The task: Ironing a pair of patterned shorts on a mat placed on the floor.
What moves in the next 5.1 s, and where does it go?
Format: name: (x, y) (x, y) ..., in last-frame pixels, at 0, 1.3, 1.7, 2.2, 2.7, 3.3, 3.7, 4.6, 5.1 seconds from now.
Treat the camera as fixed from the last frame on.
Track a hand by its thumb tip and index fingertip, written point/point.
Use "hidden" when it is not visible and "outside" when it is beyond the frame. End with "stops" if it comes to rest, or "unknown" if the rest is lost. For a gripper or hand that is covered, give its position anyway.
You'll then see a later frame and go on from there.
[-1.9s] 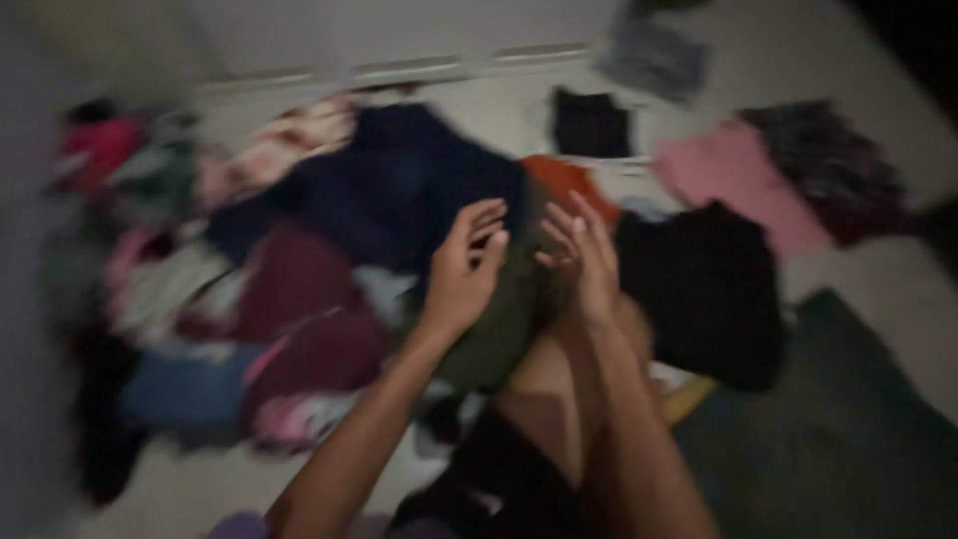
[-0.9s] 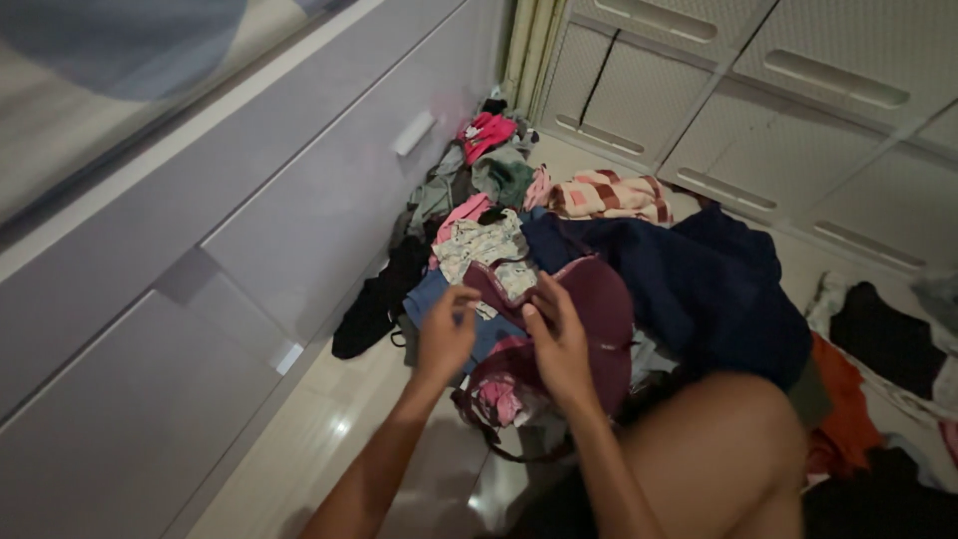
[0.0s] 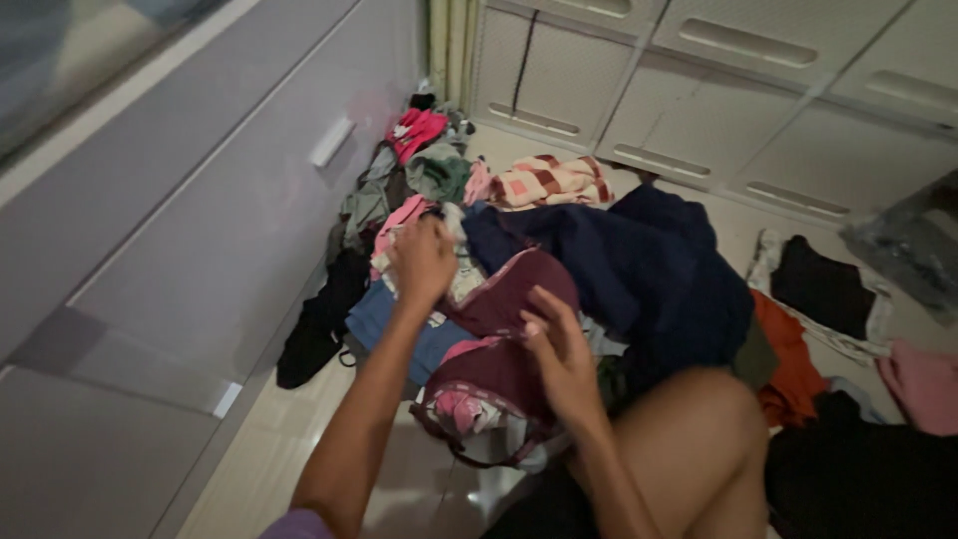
white and blue patterned shorts: (454, 258) outside outside outside hidden outside hidden outside outside
folded black clothes stack: (865, 476) (865, 476) (865, 476) (865, 476) (865, 476) (865, 476) (865, 476) outside outside
left hand: (448, 238)/(439, 235) outside outside outside unknown
right hand: (532, 328)/(537, 293) outside unknown

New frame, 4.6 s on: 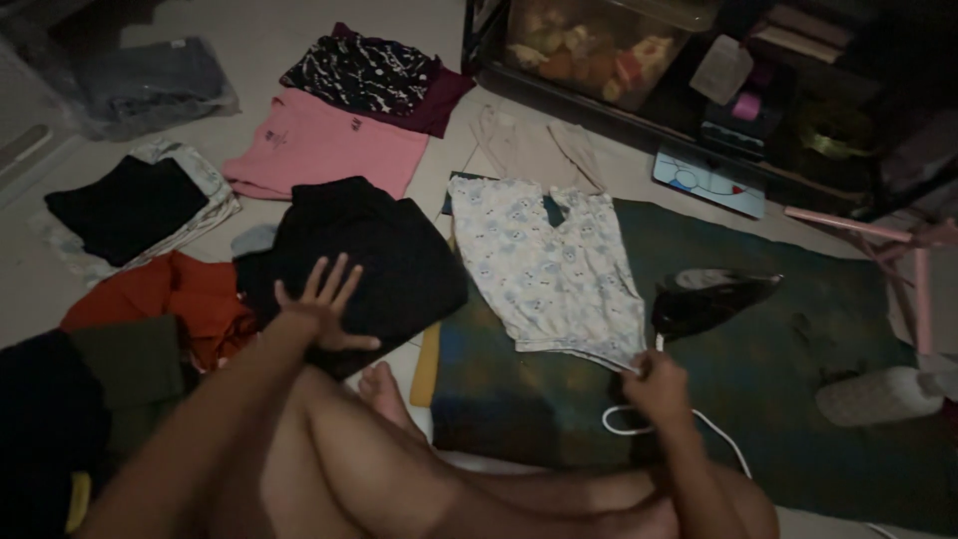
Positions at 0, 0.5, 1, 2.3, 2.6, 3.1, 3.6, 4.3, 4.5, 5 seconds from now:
white and blue patterned shorts: (551, 273) (547, 277) (545, 280) (531, 291) (540, 302) (540, 302) (540, 302) (540, 302) (540, 302) (537, 318)
black electric iron: (709, 299) (709, 299) (709, 299) (709, 299) (709, 299) (709, 299) (709, 299) (709, 299) (743, 290) (777, 277)
folded black clothes stack: (359, 266) (287, 260) (294, 275) stops
left hand: (373, 351)/(365, 272) (303, 316)/(297, 274) (516, 347)/(508, 325) (513, 341)/(518, 308) (518, 370)/(506, 318) (542, 391)/(545, 343) (544, 393)/(546, 346) (544, 386)/(546, 335) (570, 328)/(569, 302) (582, 242)/(564, 231)
right hand: (624, 372)/(635, 361) (602, 391)/(610, 379) (619, 384)/(625, 374) (563, 347)/(575, 316) (546, 370)/(585, 332) (559, 374)/(593, 339) (553, 382)/(591, 343) (633, 366)/(657, 354) (700, 326)/(728, 328) (746, 312)/(758, 312)

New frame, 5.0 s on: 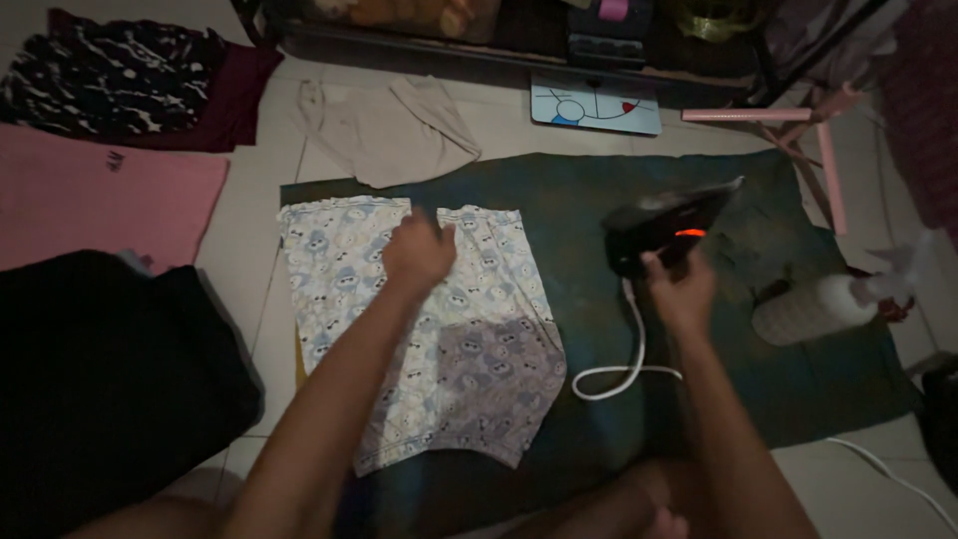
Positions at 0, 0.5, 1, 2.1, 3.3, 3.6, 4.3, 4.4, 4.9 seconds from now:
black electric iron: (666, 228) (655, 239) (655, 239) (655, 239) (655, 239) (655, 239) (634, 244) (635, 233) (524, 344)
left hand: (454, 231)/(431, 221) (450, 227)/(446, 232) (437, 202)/(429, 208) (447, 376)/(408, 318) (495, 394)/(474, 318) (489, 419)/(438, 345) (483, 422)/(443, 350) (487, 426)/(437, 348) (461, 394)/(393, 346)
right hand: (646, 260)/(658, 255) (565, 310)/(574, 291) (566, 224)/(565, 221) (487, 370)/(515, 311) (503, 325)/(523, 271) (490, 396)/(531, 319) (633, 256)/(674, 243) (628, 248)/(664, 237) (530, 299)/(549, 289)

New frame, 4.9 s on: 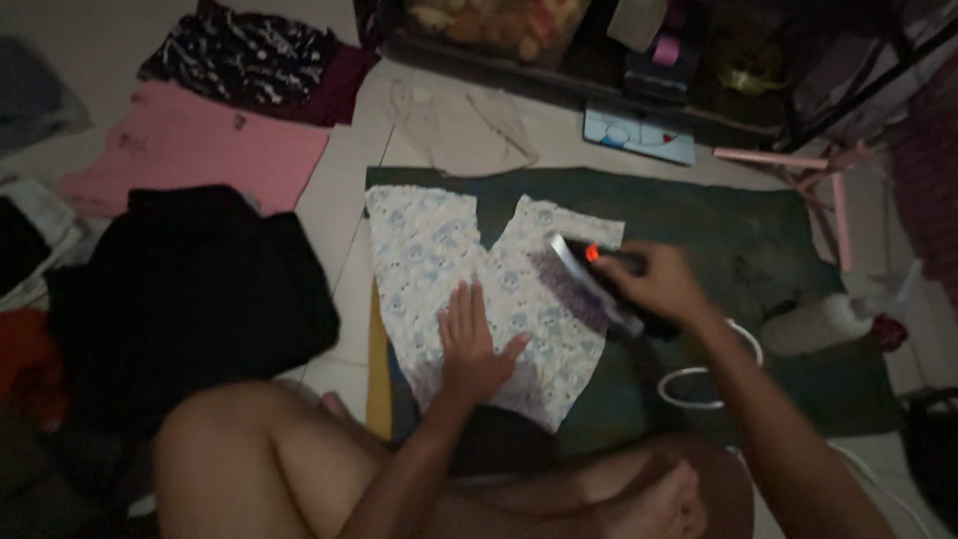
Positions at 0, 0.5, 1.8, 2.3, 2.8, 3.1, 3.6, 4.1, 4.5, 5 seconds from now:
black electric iron: (611, 284) (604, 237) (581, 274) (571, 306) (562, 320) (577, 290) (554, 314) (555, 252) (566, 201) (515, 243)
left hand: (526, 341)/(475, 290) (535, 370)/(459, 293) (532, 373)/(462, 288) (485, 384)/(439, 295) (510, 373)/(488, 326) (565, 420)/(566, 412) (488, 325)/(478, 324) (379, 230)/(369, 234) (382, 253)/(350, 263) (369, 248)/(360, 252)
right hand: (604, 263)/(617, 260) (588, 223)/(612, 221) (564, 266)/(588, 265) (546, 299)/(570, 298) (545, 317)/(573, 314) (557, 281)/(578, 277) (536, 308)/(566, 309) (550, 272)/(569, 275) (559, 203)/(605, 220) (517, 247)/(539, 247)

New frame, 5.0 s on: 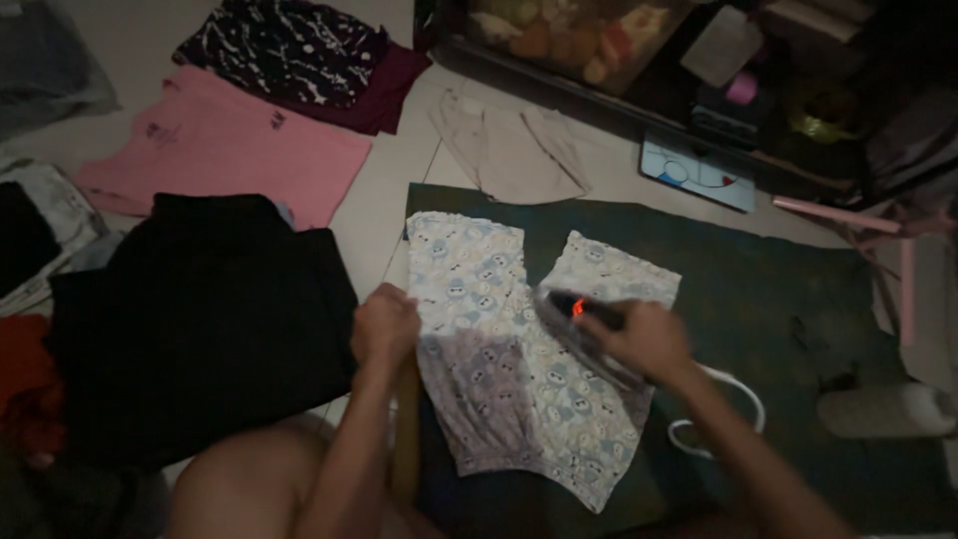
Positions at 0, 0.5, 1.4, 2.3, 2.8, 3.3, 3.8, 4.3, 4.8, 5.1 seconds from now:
black electric iron: (594, 335) (647, 289) (644, 303) (630, 351) (636, 302) (613, 442) (663, 293) (801, 333) (788, 335) (811, 344)
left hand: (416, 301)/(405, 303) (412, 312)/(398, 310) (451, 292)/(434, 282) (497, 316)/(494, 298) (516, 316)/(511, 298) (501, 310)/(497, 290) (484, 306)/(478, 288) (539, 340)/(534, 313) (502, 346)/(495, 320) (500, 354)/(493, 336)
right hand: (581, 324)/(600, 322) (625, 280)/(662, 302) (621, 287)/(651, 302) (607, 344)/(632, 348) (612, 290)/(638, 302) (590, 430)/(618, 424) (658, 272)/(676, 276) (803, 346)/(807, 350) (778, 346)/(784, 350) (757, 384)/(797, 382)

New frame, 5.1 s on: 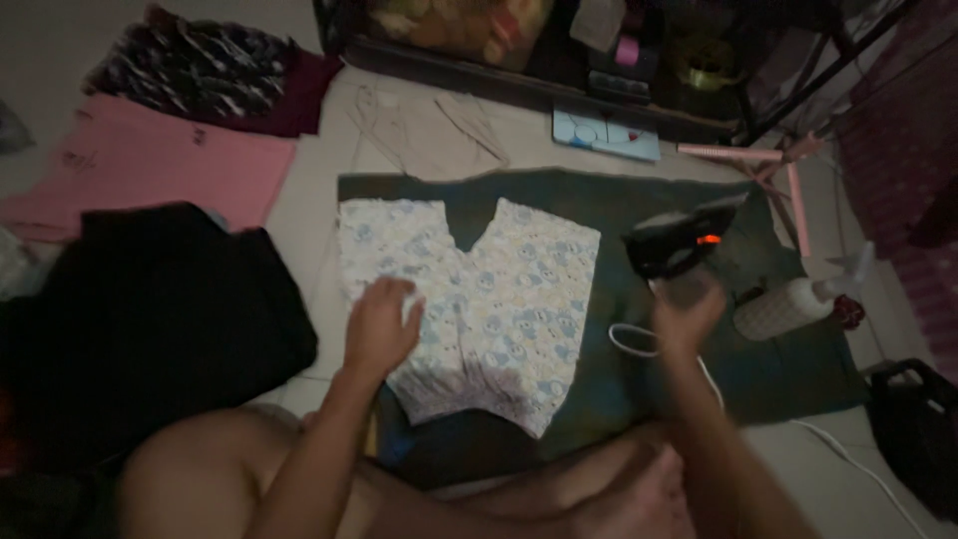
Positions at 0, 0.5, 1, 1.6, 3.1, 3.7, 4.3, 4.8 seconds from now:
white and blue patterned shorts: (470, 307) (474, 301) (628, 172) (543, 292) (532, 290) (527, 301) (518, 301) (526, 297)
left hand: (419, 299)/(411, 286) (440, 386)/(436, 373) (555, 125)/(551, 104) (457, 297)/(455, 313) (428, 219)/(424, 222) (413, 218)/(399, 225) (371, 224)/(371, 212) (453, 318)/(427, 239)
right hand: (653, 290)/(684, 281) (559, 375)/(543, 357) (739, 176)/(740, 152) (585, 367)/(581, 356) (518, 398)/(519, 380) (487, 429)/(468, 405) (467, 271)/(467, 234) (450, 271)/(458, 214)

